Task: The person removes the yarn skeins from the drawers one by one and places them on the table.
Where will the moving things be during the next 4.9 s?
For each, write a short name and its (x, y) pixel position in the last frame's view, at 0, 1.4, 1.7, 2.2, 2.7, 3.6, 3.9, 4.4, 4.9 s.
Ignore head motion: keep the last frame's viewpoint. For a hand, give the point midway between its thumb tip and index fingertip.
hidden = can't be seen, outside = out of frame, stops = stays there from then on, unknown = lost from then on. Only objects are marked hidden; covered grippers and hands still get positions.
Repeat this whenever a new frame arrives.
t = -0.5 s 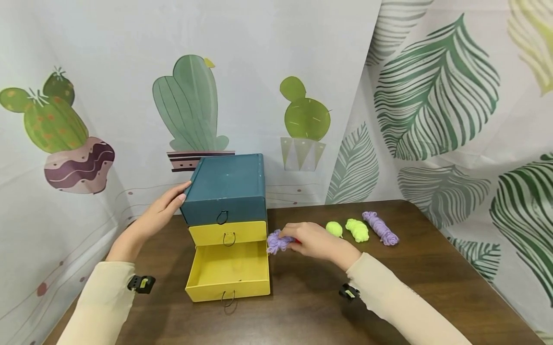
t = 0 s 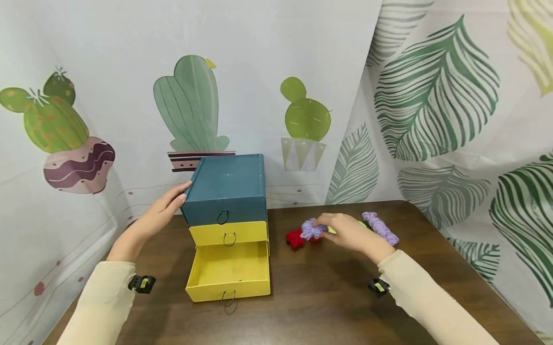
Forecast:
small purple yarn skein: (313, 230) (391, 212) (397, 219) (400, 225) (400, 224) (404, 229) stops
right hand: (319, 231) (397, 215) (404, 223) (407, 230) (407, 227) (349, 207) (315, 215) (259, 254) (221, 304)

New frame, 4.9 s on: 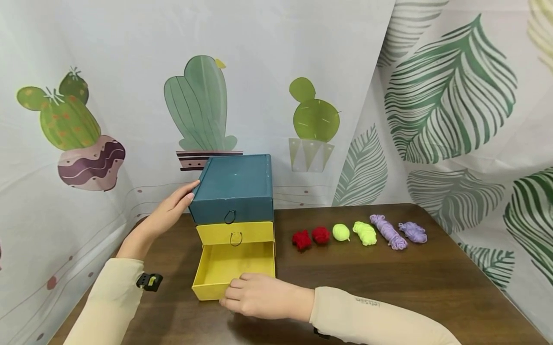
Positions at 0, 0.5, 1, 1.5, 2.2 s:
yellow drawer with loop handle: (235, 272) (235, 272) (236, 264) (238, 255) (239, 250)
right hand: (228, 304) (229, 308) (233, 293) (233, 273) (234, 261)

